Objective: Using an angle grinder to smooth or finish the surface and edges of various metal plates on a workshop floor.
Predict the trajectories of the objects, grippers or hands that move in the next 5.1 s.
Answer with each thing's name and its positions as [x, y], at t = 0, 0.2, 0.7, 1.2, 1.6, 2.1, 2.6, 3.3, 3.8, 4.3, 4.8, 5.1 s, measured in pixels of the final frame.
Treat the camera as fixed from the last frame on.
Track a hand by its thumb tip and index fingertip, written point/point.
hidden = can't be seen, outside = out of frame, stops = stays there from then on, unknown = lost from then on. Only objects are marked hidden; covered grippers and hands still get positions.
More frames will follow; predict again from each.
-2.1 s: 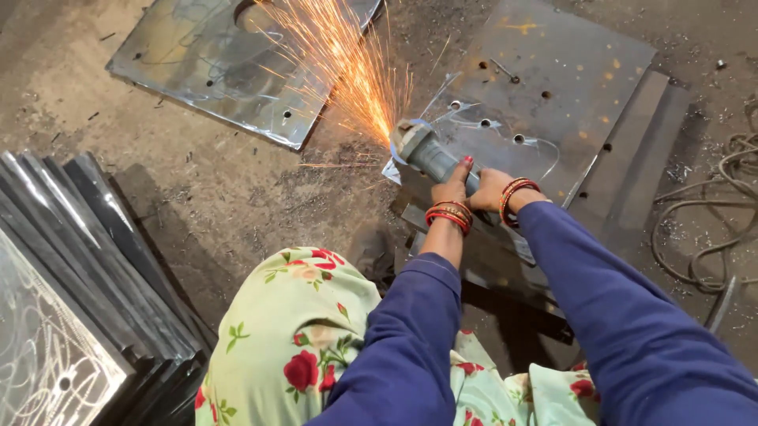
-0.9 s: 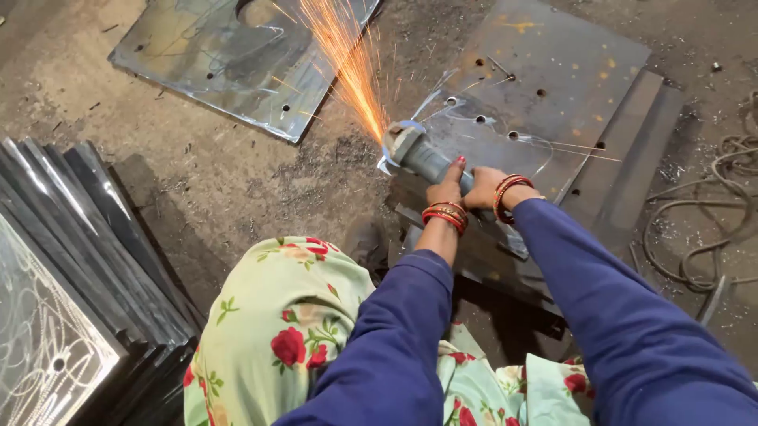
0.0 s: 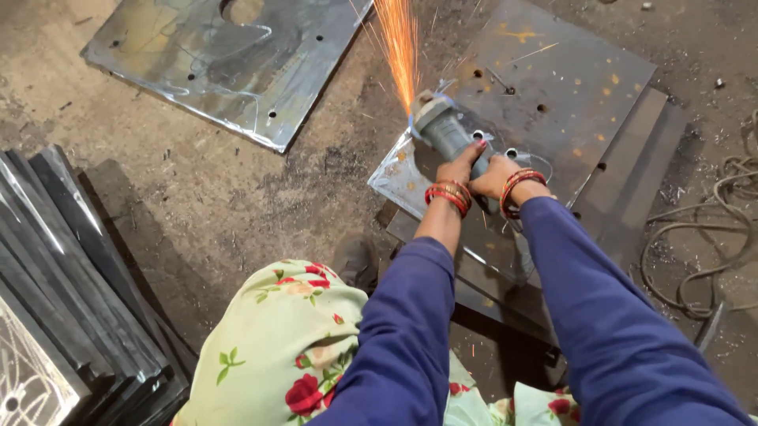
grey angle grinder: [448, 136] [440, 147] [441, 141] [440, 143] [441, 138] [432, 155] [427, 159] [459, 161] [602, 144] [585, 134] [584, 129] [552, 118]
left hand: [479, 146]/[474, 163] [476, 150]/[470, 166] [477, 143]/[469, 161] [473, 147]/[466, 167] [476, 147]/[470, 163] [468, 153]/[464, 174] [463, 159]/[458, 181] [492, 166]/[488, 179] [635, 171]/[612, 183] [615, 159]/[593, 176] [616, 153]/[597, 169] [580, 134]/[560, 155]
right hand: [472, 192]/[492, 182] [471, 199]/[493, 179] [476, 196]/[492, 170] [469, 196]/[492, 176] [470, 191]/[489, 177] [473, 198]/[488, 180] [466, 204]/[481, 175] [487, 218]/[505, 191] [586, 206]/[613, 207] [576, 199]/[596, 199] [575, 195]/[595, 193] [547, 180]/[568, 179]

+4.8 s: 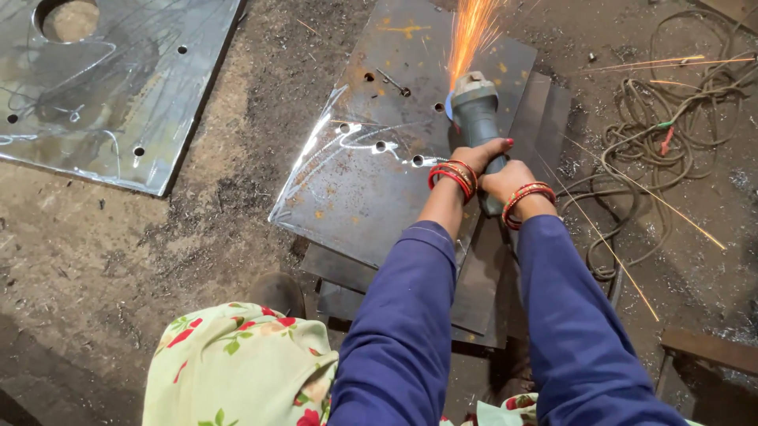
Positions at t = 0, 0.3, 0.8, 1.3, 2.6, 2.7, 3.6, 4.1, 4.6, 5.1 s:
grey angle grinder: [478, 122] [448, 114] [443, 115] [440, 114] [439, 109] [446, 107] [407, 93] [417, 89] [386, 82] [390, 78]
left hand: [508, 143]/[495, 158] [474, 128]/[462, 148] [474, 133]/[455, 150] [469, 131]/[454, 149] [469, 126]/[457, 145] [476, 126]/[457, 145] [441, 105]/[429, 125] [448, 105]/[430, 125] [418, 91]/[410, 113] [421, 88]/[413, 110]
right hand: [480, 185]/[496, 180] [453, 175]/[471, 170] [450, 176]/[473, 167] [448, 175]/[462, 168] [448, 172]/[463, 169] [451, 169]/[470, 163] [421, 152]/[433, 151] [423, 151]/[443, 150] [406, 142]/[425, 135] [410, 137]/[428, 134]

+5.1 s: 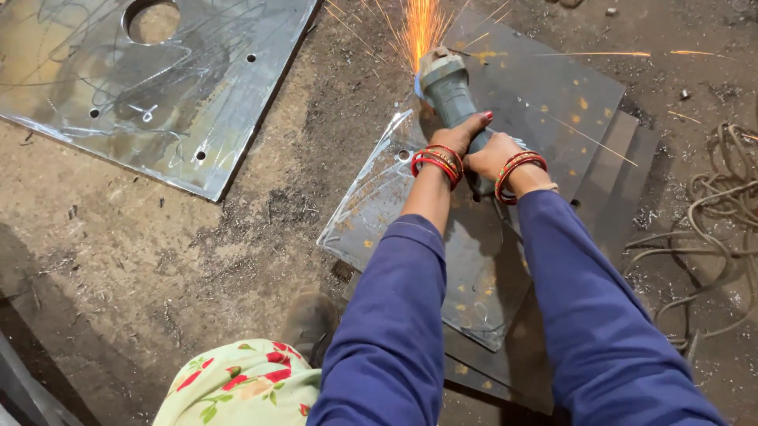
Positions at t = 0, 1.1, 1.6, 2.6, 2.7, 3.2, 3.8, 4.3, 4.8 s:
grey angle grinder: [452, 101] [446, 101] [450, 102] [447, 101] [451, 93] [445, 96] [451, 90] [424, 154] [420, 165]
left hand: [487, 117]/[472, 135] [483, 112]/[470, 129] [490, 110]/[477, 129] [485, 108]/[479, 125] [489, 104]/[482, 123] [487, 102]/[480, 122] [490, 101]/[479, 121] [465, 156]/[461, 168] [458, 165]/[456, 177]
right hand: [467, 167]/[487, 163] [472, 162]/[481, 155] [478, 162]/[497, 135] [476, 161]/[496, 128] [478, 156]/[500, 130] [478, 156]/[499, 122] [477, 152]/[500, 130] [470, 208]/[479, 171] [468, 218]/[471, 190]

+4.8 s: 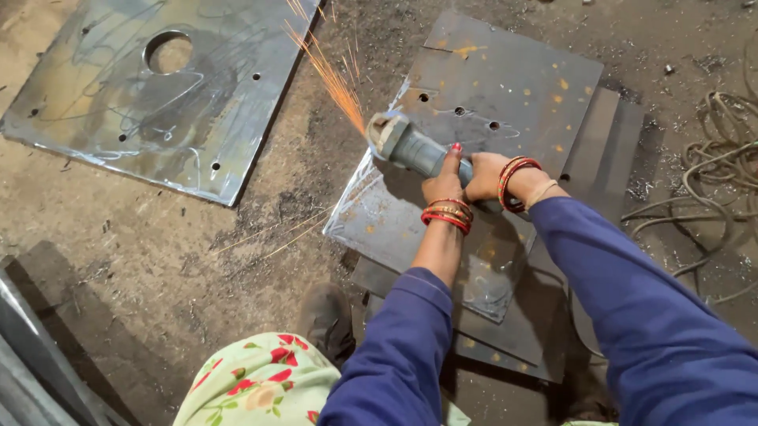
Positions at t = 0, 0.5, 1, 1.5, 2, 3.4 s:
grey angle grinder: [418, 151] [478, 76] [575, 121] [478, 207] [517, 258] [623, 180]
left hand: [453, 147]/[454, 160] [516, 81]/[502, 107] [612, 144]/[583, 160] [518, 217]/[503, 231] [531, 252]/[529, 268] [575, 326]/[565, 319]
right hand: [468, 196]/[470, 170] [504, 135]/[523, 122] [573, 189]/[593, 184] [503, 264]/[519, 254] [541, 319]/[549, 302] [616, 231]/[645, 201]

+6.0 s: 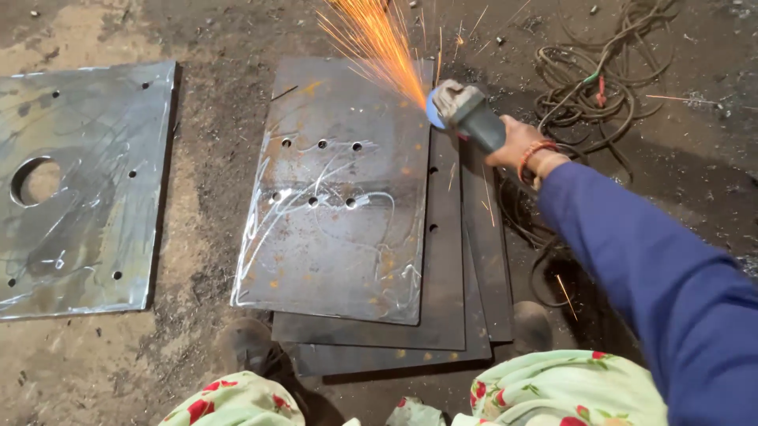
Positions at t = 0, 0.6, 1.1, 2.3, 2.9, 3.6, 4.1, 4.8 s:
grey angle grinder: [476, 122] [477, 181] [462, 128] [458, 114] [459, 230] [458, 69] [380, 57] [427, 46]
right hand: [489, 164]/[500, 122] [504, 213]/[501, 174] [490, 152]/[490, 134] [482, 136]/[488, 122] [489, 240]/[482, 214] [471, 94]/[482, 81] [393, 73]/[406, 71] [437, 75]/[449, 71]

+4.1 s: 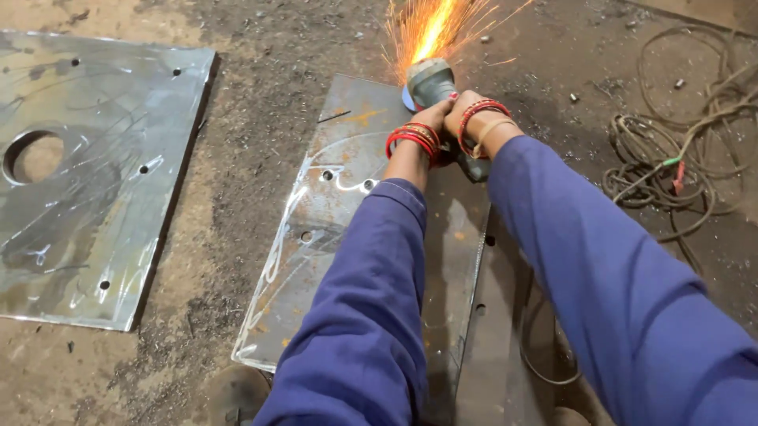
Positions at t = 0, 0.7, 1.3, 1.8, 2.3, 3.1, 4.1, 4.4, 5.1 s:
grey angle grinder: [437, 97] [494, 96] [468, 96] [404, 58] [434, 72] [423, 67] [376, 58] stops
left hand: [458, 91]/[464, 117] [513, 99]/[507, 126] [483, 99]/[474, 119] [422, 55]/[417, 79] [452, 70]/[442, 96] [441, 62]/[426, 87] [395, 57]/[386, 83] stops
right hand: [449, 120]/[463, 119] [499, 132]/[511, 129] [464, 133]/[481, 104] [409, 91]/[417, 72] [442, 106]/[453, 86] [427, 96]/[446, 83] [386, 90]/[394, 82] [389, 88]/[402, 76] [392, 92]/[399, 71]

